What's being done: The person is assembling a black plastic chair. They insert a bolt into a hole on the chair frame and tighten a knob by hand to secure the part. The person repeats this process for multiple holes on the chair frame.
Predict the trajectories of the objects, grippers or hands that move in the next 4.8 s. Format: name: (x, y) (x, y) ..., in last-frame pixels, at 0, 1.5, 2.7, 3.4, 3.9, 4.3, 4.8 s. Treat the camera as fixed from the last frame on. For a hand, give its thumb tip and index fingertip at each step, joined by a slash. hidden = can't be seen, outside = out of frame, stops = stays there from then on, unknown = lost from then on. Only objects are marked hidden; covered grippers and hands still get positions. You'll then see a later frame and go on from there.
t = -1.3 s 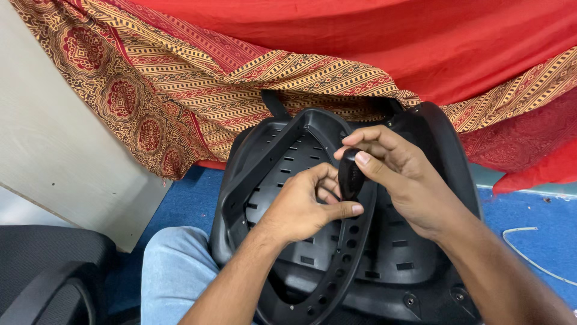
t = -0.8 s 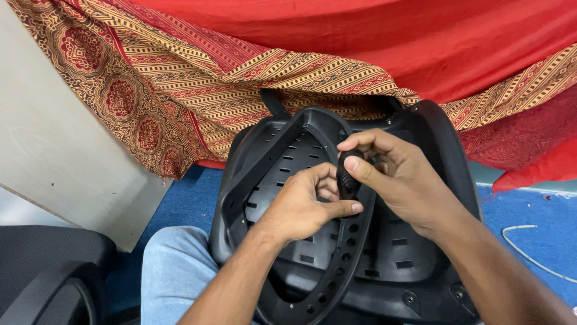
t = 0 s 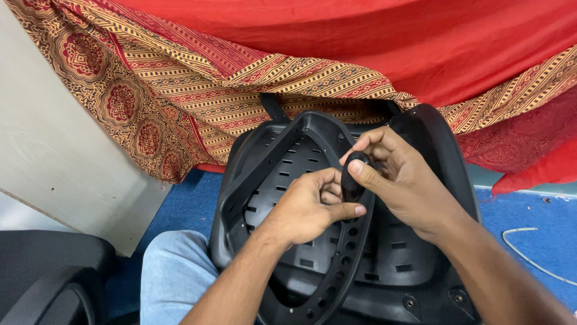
left hand: (363, 213)/(352, 198) (360, 211)/(358, 187) (362, 214)/(353, 193) (357, 206)/(364, 188) (359, 208)/(351, 201) (353, 201)/(356, 177) (358, 201)/(340, 196)
right hand: (352, 165)/(355, 153) (353, 167)/(351, 150) (348, 169)/(348, 151) (351, 164)/(342, 148) (335, 165)/(346, 150) (349, 163)/(337, 142) (339, 163)/(347, 142)

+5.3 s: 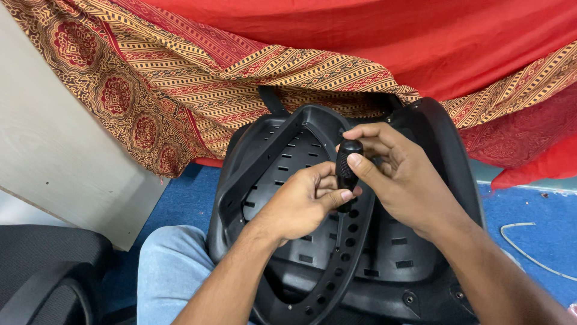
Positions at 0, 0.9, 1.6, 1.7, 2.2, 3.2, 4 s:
left hand: (352, 195)/(355, 183) (356, 199)/(342, 196) (360, 204)/(351, 187) (358, 205)/(353, 189) (353, 195)/(352, 182) (354, 194)/(355, 174) (356, 197)/(348, 183)
right hand: (352, 159)/(345, 138) (345, 163)/(341, 139) (335, 170)/(350, 145) (333, 170)/(350, 145) (346, 158)/(347, 137) (347, 161)/(345, 138) (345, 165)/(343, 135)

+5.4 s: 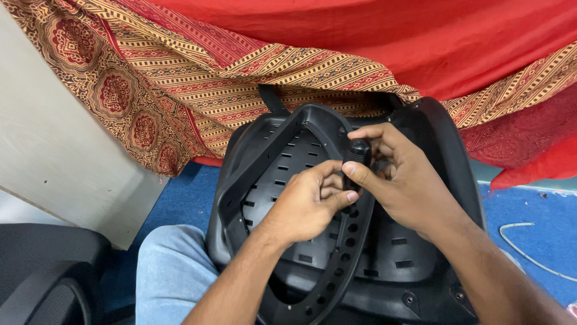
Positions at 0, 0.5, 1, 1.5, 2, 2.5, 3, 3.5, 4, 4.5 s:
left hand: (355, 198)/(354, 176) (365, 208)/(346, 196) (360, 208)/(346, 201) (365, 208)/(354, 190) (360, 206)/(347, 199) (360, 203)/(343, 201) (356, 195)/(351, 174) (360, 205)/(349, 199) (359, 201)/(350, 184) (359, 202)/(354, 194)
right hand: (347, 168)/(349, 140) (342, 174)/(358, 145) (346, 171)/(344, 147) (338, 175)/(350, 155) (348, 172)/(347, 146) (337, 170)/(350, 145) (351, 165)/(350, 137) (345, 170)/(366, 145) (355, 168)/(352, 141) (347, 171)/(364, 143)

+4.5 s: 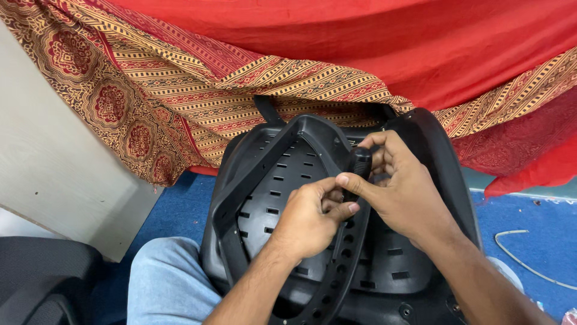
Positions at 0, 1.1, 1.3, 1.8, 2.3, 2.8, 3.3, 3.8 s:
right hand: (343, 178)/(360, 151) (347, 178)/(343, 144) (341, 177)/(348, 145) (348, 176)/(350, 141) (345, 178)/(360, 151) (344, 179)/(357, 150) (344, 180)/(350, 147) (345, 179)/(352, 147)

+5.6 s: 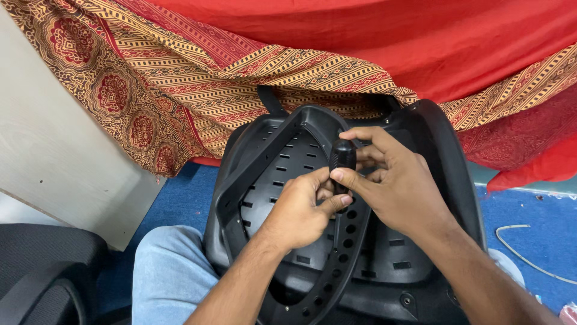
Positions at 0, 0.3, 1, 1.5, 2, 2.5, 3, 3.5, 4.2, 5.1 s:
black-handled screwdriver: (341, 185) (342, 184) (344, 183) (345, 184) (344, 183) (343, 184) (357, 173) (394, 210) (391, 239) (401, 225)
black plastic armrest frame with holes: (347, 244) (347, 243) (349, 242) (348, 242) (348, 243) (348, 244) (352, 245) (355, 240) (353, 227) (360, 187)
left hand: (349, 201)/(343, 194) (350, 198)/(342, 188) (356, 201)/(342, 199) (354, 195)/(351, 183) (352, 202)/(342, 190) (353, 203)/(343, 199) (343, 189)/(350, 179) (292, 178)/(291, 156) (263, 180)/(254, 157) (256, 173)/(239, 158)
right hand: (337, 174)/(343, 137) (338, 172)/(347, 137) (341, 171)/(341, 135) (334, 172)/(343, 133) (340, 175)/(336, 138) (341, 180)/(338, 142) (364, 152)/(361, 120) (359, 165)/(368, 169) (360, 216)/(374, 196) (366, 201)/(373, 194)

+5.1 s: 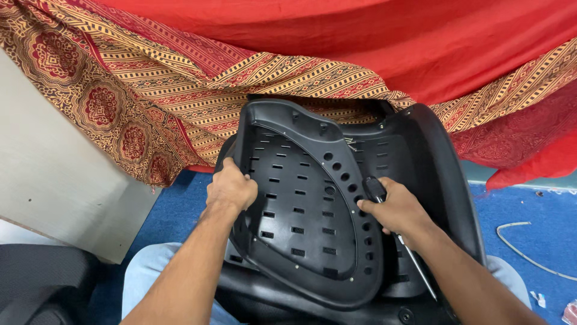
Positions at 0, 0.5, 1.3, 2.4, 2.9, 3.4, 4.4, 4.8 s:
black-handled screwdriver: (395, 229) (399, 211) (398, 205) (394, 185) (391, 163) (385, 160) (376, 158) (378, 161)
black plastic armrest frame with holes: (353, 191) (348, 168) (344, 166) (345, 171) (343, 171) (341, 168) (344, 165) (346, 165)
left hand: (247, 181)/(230, 166) (245, 177)/(221, 170) (250, 201)/(215, 156) (357, 238)/(354, 213) (360, 264)/(358, 208) (357, 242)/(347, 204) (370, 231)/(357, 202) (368, 221)/(363, 200)
right hand: (359, 206)/(366, 198) (365, 189)/(372, 172) (362, 183)/(376, 161) (388, 156)/(393, 147) (391, 142)/(407, 117) (386, 138)/(406, 106) (368, 146)/(383, 110) (373, 158)/(384, 121)

